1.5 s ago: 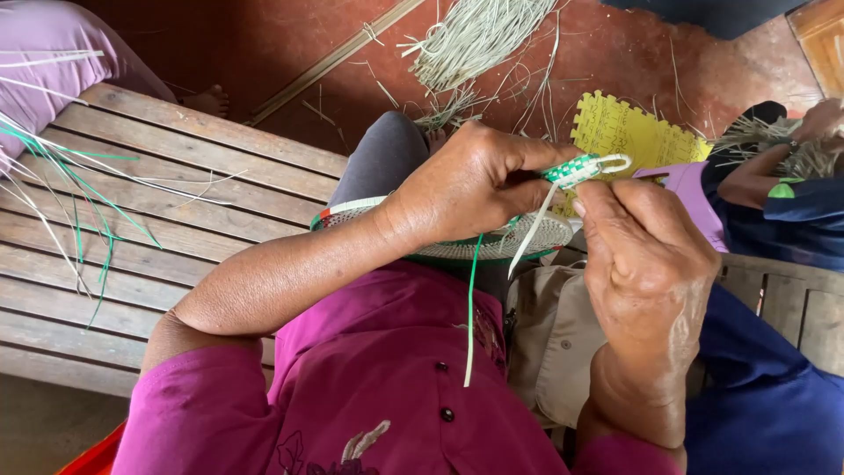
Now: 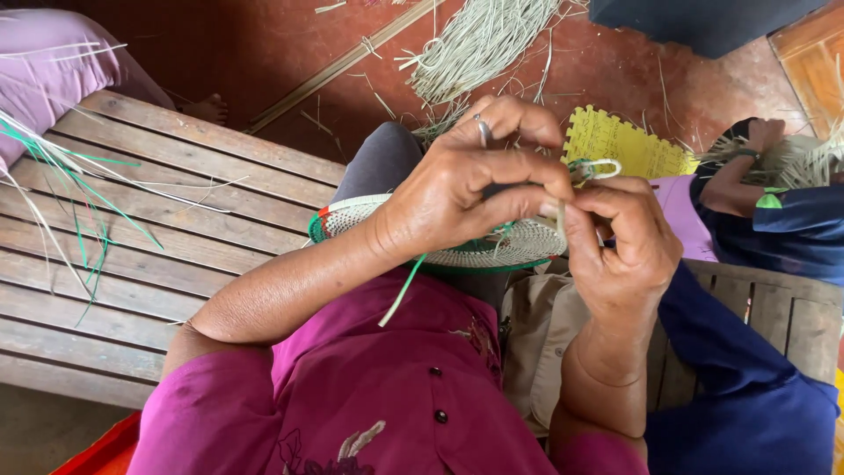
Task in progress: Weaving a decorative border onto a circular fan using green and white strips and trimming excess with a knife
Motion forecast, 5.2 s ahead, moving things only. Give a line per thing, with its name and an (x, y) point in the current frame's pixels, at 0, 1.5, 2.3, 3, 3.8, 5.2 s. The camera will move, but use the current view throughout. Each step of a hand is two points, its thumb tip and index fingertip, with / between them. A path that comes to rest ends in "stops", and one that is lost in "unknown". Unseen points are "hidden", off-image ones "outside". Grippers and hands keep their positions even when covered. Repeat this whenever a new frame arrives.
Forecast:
round green and white woven fan: (491, 241) (481, 247) (480, 247) (480, 247) (480, 246) (472, 251)
left hand: (553, 205)/(569, 188) (539, 176)/(525, 181) (530, 171)/(533, 174) (543, 184)/(542, 184) (555, 221)/(558, 164) (539, 220)/(567, 180)
right hand: (568, 194)/(579, 202) (561, 200)/(578, 201) (549, 193)/(569, 195) (547, 194)/(578, 187) (560, 187)/(569, 187) (588, 220)/(590, 228)

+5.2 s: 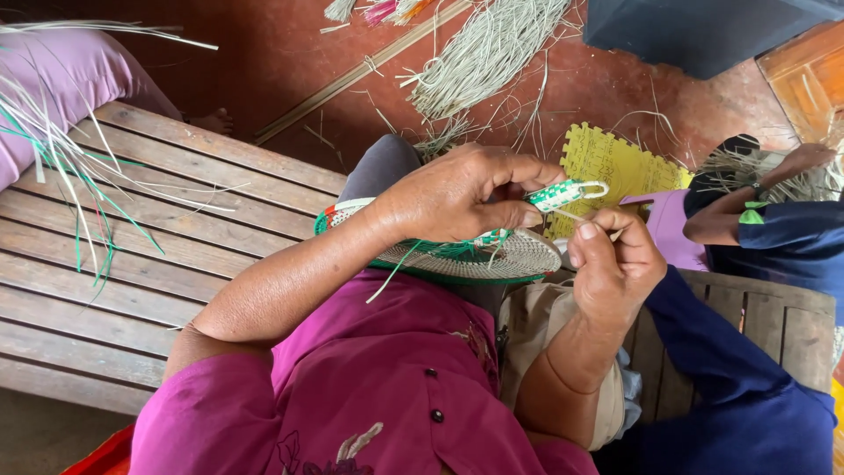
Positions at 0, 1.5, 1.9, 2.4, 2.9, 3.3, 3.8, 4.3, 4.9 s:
left hand: (536, 219)/(563, 180) (554, 210)/(576, 195) (555, 208)/(578, 192) (556, 206)/(574, 187) (553, 212)/(581, 186) (554, 209)/(579, 188) (554, 201)/(582, 181) (555, 202)/(582, 182) (563, 211)/(579, 190)
right hand: (584, 222)/(587, 230) (585, 216)/(582, 206) (583, 216)/(586, 204) (615, 222)/(619, 215) (589, 212)/(584, 202) (589, 213)/(586, 200) (581, 205)/(583, 199) (582, 205)/(581, 196) (572, 200)/(578, 201)

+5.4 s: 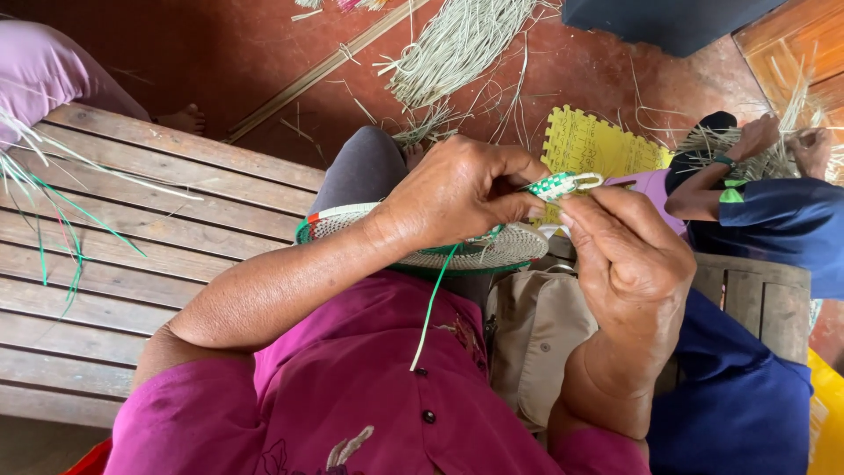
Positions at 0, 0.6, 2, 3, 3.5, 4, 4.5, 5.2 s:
round green and white woven fan: (468, 247) (477, 246) (471, 245) (470, 246) (466, 250) (469, 255) (476, 260) (485, 254)
left hand: (540, 209)/(550, 187) (550, 207)/(554, 185) (546, 206)/(551, 182) (515, 201)/(502, 198) (535, 223)/(552, 212) (533, 227)/(529, 210) (548, 249)/(532, 205) (541, 199)/(539, 193)
right hand: (571, 205)/(567, 195) (569, 199)/(566, 199) (554, 190)/(565, 197) (550, 203)/(566, 212) (554, 211)/(567, 220) (546, 213)/(543, 211) (561, 216)/(557, 202) (564, 206)/(577, 206)

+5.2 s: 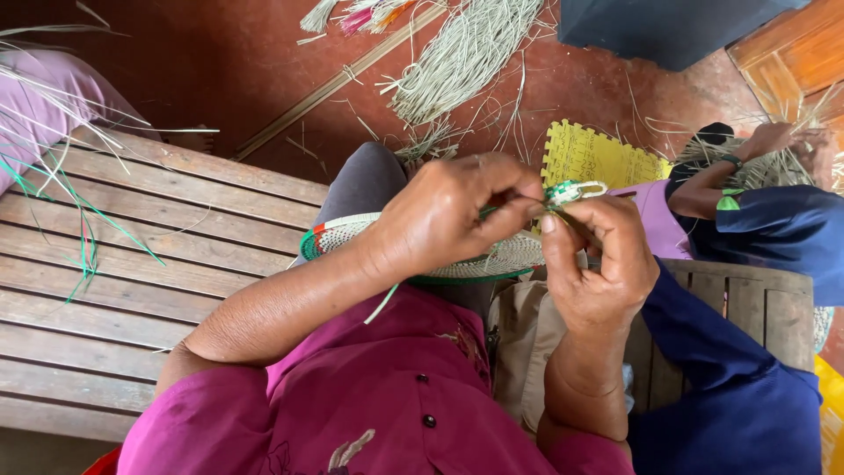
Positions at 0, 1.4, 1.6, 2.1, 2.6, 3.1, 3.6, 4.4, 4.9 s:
round green and white woven fan: (481, 259) (464, 253) (465, 255) (464, 256) (461, 252) (464, 261) (461, 260) stops
left hand: (533, 204)/(531, 198) (520, 198)/(521, 199) (518, 203)/(518, 201) (516, 206)/(518, 203) (528, 214)/(527, 193) (531, 236)/(528, 202) (517, 235)/(523, 197) (521, 228)/(552, 187) (527, 218)/(550, 195)
right hand: (557, 212)/(569, 211) (540, 210)/(555, 213) (538, 210)/(552, 214) (533, 208)/(551, 210) (527, 214)/(559, 207) (541, 223)/(559, 211) (526, 211)/(549, 218) (543, 218)/(553, 223) (543, 222)/(539, 228)

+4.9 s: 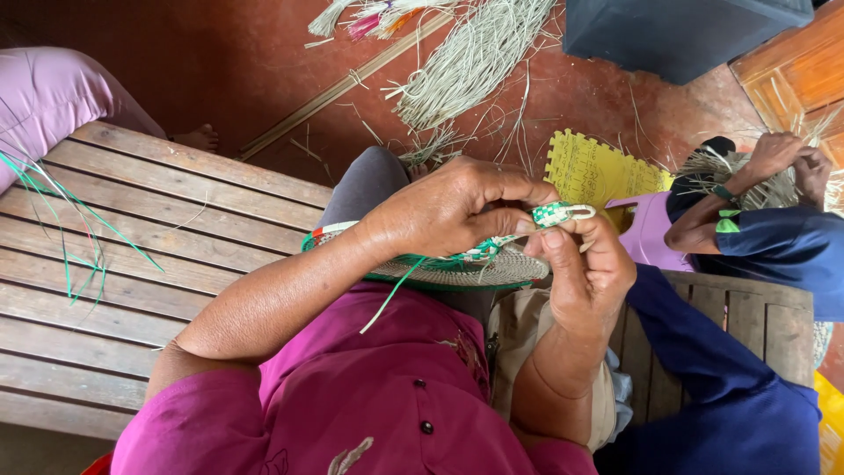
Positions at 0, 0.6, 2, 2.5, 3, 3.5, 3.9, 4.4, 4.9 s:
round green and white woven fan: (464, 264) (518, 154) (481, 226) (499, 224) (503, 228) (501, 230) (461, 226) (473, 219) (485, 233)
left hand: (537, 224)/(561, 202) (484, 34)/outside (586, 162)/(528, 132) (540, 177)/(574, 129) (551, 189)/(577, 145) (539, 199)/(567, 149) (491, 195)/(514, 113) (462, 171)/(484, 115) (485, 189)/(517, 114)
right hand: (551, 229)/(547, 235) (601, 230)/(598, 229) (537, 197)/(540, 198) (559, 204)/(561, 200) (529, 223)/(544, 224) (574, 212)/(571, 216) (468, 230)/(468, 224) outside/(531, 473) (546, 240)/(546, 234)

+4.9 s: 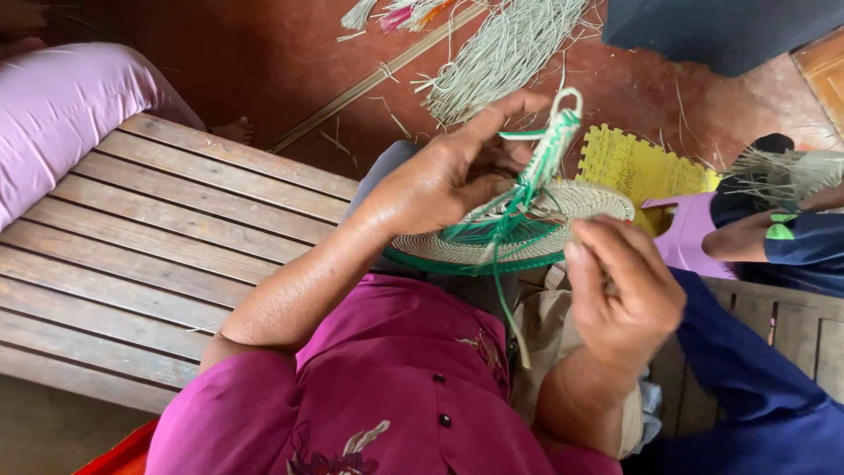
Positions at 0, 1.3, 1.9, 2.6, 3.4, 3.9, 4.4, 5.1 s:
round green and white woven fan: (508, 227) (511, 234) (481, 228) (529, 213) (472, 253) (479, 208) (306, 161) (479, 210)
left hand: (509, 182)/(547, 103) (503, 174)/(539, 86) (506, 180)/(488, 162) (454, 137)/(476, 99) (489, 221)/(496, 183) (436, 170)/(439, 137) (195, 118)/(214, 100) (472, 165)/(487, 144)
right hand: (573, 237)/(573, 231) (568, 206)/(570, 201) (501, 260)/(506, 251) (516, 290)/(516, 278) (485, 237)/(489, 247) (496, 232)/(509, 248) (557, 223)/(551, 233) (513, 330)/(521, 331)

